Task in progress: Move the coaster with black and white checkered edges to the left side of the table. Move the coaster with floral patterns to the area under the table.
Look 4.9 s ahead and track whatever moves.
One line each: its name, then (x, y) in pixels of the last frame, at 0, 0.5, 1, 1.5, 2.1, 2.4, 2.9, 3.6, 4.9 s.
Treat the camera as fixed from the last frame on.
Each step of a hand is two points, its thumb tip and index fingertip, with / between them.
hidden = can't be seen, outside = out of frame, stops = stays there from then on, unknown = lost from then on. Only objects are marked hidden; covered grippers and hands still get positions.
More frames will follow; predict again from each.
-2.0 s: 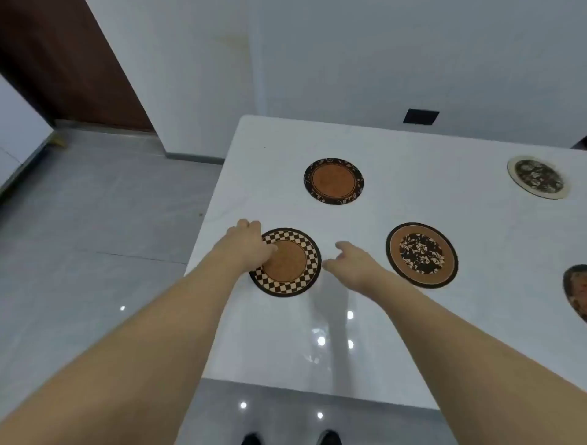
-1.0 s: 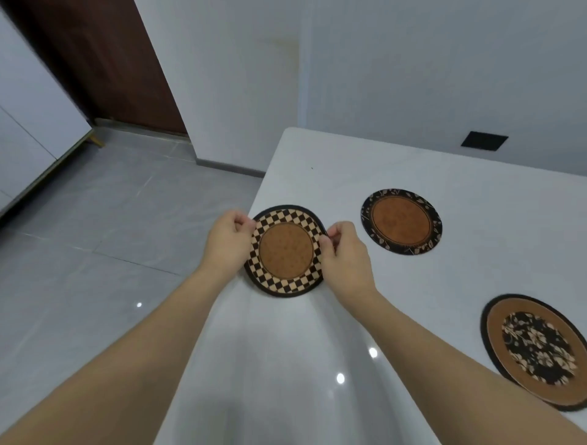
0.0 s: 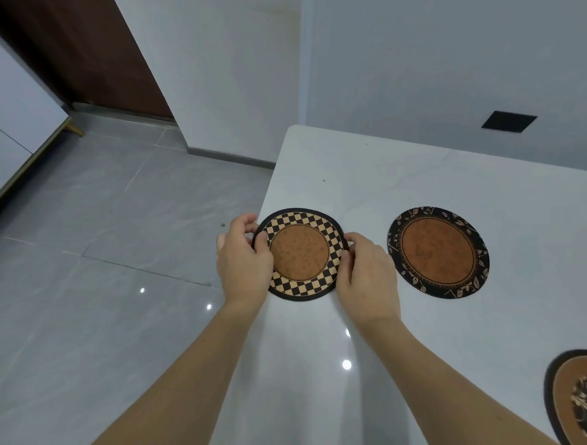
brown coaster with floral center: (580, 404) (580, 404) (580, 404) (580, 404) (580, 404) (580, 404) (580, 404) (580, 404) outside
left hand: (259, 233)/(256, 213) (263, 233)/(256, 216) (261, 233)/(256, 216) (253, 237)/(253, 218) (247, 235)/(249, 218) (250, 232)/(252, 219) (263, 220)/(256, 236) (525, 353)/(514, 329) (584, 382)/(552, 356)
right hand: (347, 252)/(343, 238) (349, 251)/(344, 236) (346, 253)/(344, 236) (347, 254)/(341, 230) (349, 256)/(342, 225) (349, 257)/(342, 226) (347, 258)/(337, 230) outside outside

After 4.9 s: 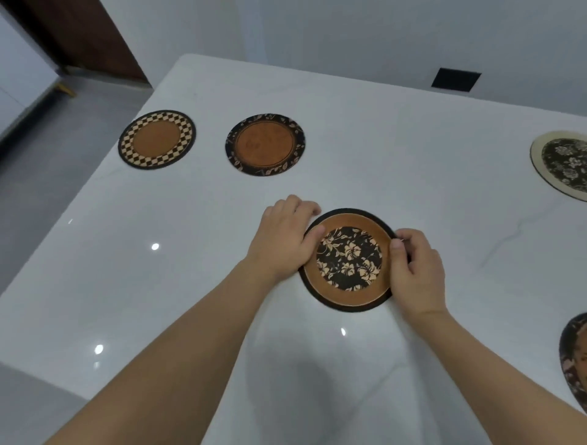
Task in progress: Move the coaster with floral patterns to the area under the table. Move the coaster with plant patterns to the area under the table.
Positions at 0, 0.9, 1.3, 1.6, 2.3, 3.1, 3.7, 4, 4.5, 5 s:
brown coaster with floral center: (349, 259) (210, 351) (205, 350) (205, 352) (204, 354) (183, 345) stops
orange coaster with plant-branch pattern: (579, 360) (579, 360) (579, 360) (579, 360) (579, 360) (579, 360) (580, 369) (580, 368) (584, 366) outside
left hand: (321, 220)/(317, 211) (162, 314)/(163, 324) (160, 308)/(157, 318) (158, 310)/(157, 320) (165, 312)/(165, 307) (527, 334)/(500, 311) outside/(553, 326) outside/(556, 327) outside/(568, 326) outside
right hand: (397, 240)/(388, 236) (255, 337)/(255, 339) (250, 339)/(255, 344) (250, 340)/(255, 345) (249, 342)/(256, 324) outside outside outside outside outside

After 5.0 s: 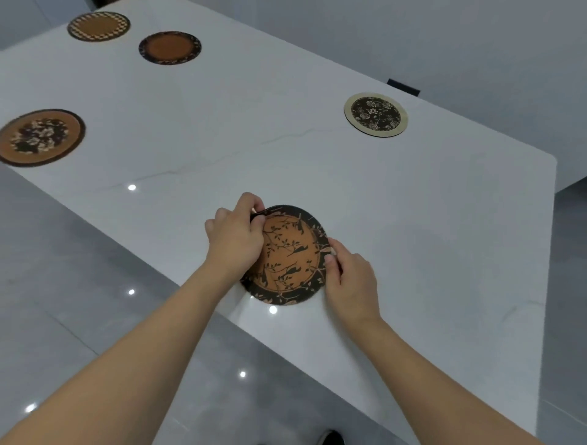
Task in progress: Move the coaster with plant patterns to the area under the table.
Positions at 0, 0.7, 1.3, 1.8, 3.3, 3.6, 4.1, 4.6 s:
orange coaster with plant-branch pattern: (284, 254) (269, 279) (269, 281) (269, 282) (270, 284) (273, 284) (288, 289) (288, 289)
left hand: (257, 212)/(262, 210) (245, 238)/(247, 239) (248, 238)/(248, 243) (246, 241)/(246, 245) (270, 242)/(266, 216) (272, 242)/(268, 214) (583, 114)/(552, 6) unknown
right hand: (330, 253)/(321, 239) (315, 273)/(311, 258) (314, 275)/(310, 264) (313, 276)/(309, 264) (312, 279)/(317, 245) (311, 277)/(319, 241) outside unknown

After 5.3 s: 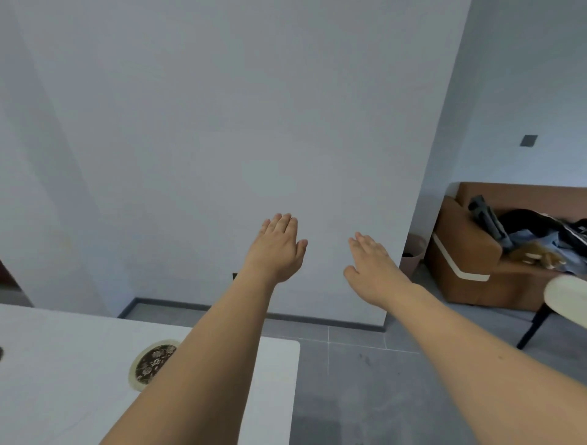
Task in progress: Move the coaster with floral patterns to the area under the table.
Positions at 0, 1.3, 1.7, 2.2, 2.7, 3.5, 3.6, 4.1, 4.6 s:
left hand: (302, 238)/(291, 216) (284, 169)/(275, 162) (240, 180)/(228, 176) (170, 221)/(153, 222) (126, 286)/(104, 298) (160, 378)/(155, 396) (160, 379)/(155, 396) (159, 378)/(159, 391) (159, 381)/(163, 384)
right hand: (350, 263)/(353, 235) (310, 178)/(308, 168) (266, 184)/(260, 175) (198, 213)/(186, 208) (139, 262)/(117, 263) (140, 367)/(129, 380) (140, 368)/(129, 381) (138, 368)/(128, 381) (138, 366)/(133, 376)

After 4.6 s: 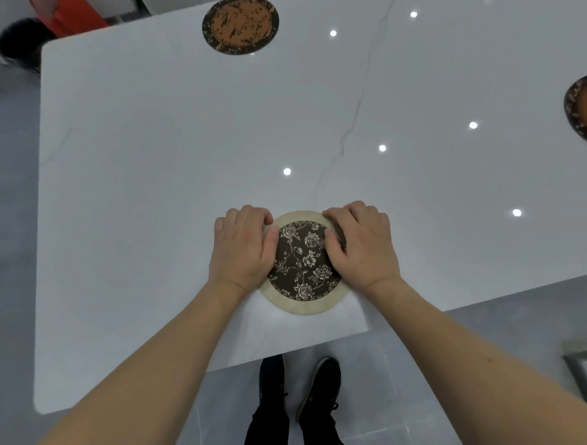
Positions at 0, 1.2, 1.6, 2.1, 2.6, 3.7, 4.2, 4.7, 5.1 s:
cream-rimmed floral coaster: (305, 261) (300, 286) (298, 290) (299, 291) (298, 291) hidden hidden hidden hidden
left hand: (272, 224)/(267, 226) (277, 251)/(265, 241) (277, 251)/(264, 243) (279, 252)/(265, 244) (279, 253)/(265, 245) outside unknown
right hand: (330, 227)/(327, 215) (332, 244)/(328, 242) (333, 248)/(329, 245) (333, 249)/(330, 245) (333, 249)/(329, 246) outside unknown

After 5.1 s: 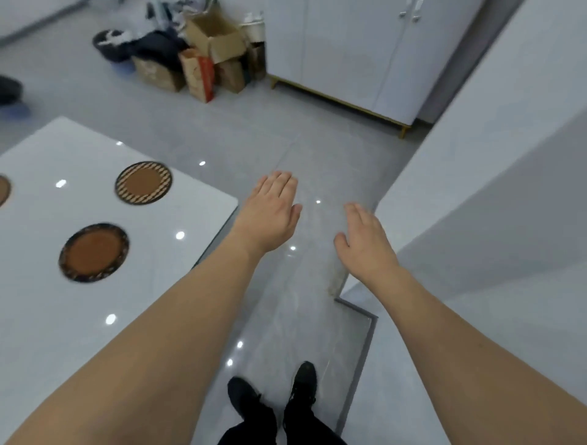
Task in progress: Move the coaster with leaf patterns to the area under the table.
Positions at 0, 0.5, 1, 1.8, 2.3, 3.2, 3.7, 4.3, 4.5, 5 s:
brown coaster with black leaf-patterned rim: (94, 251) (94, 251) (109, 251) (124, 268) (129, 285) (137, 296) (140, 298) (144, 299) (146, 300) (150, 303)
left hand: (297, 202)/(290, 176) (110, 259)/(95, 242) (58, 271)/(45, 265) (64, 263)/(67, 253) (73, 282)/(76, 271) (73, 282)/(78, 287) (77, 284)/(80, 295) (83, 298)/(83, 298) (85, 301)/(84, 300) (85, 300)/(88, 302)
right hand: (342, 232)/(347, 203) (157, 248)/(152, 222) (104, 244)/(100, 227) (111, 234)/(109, 228) (122, 254)/(119, 248) (122, 256)/(122, 257) (119, 257)/(130, 258) (119, 259)/(132, 259) (120, 258)/(133, 259) (125, 259)/(140, 260)

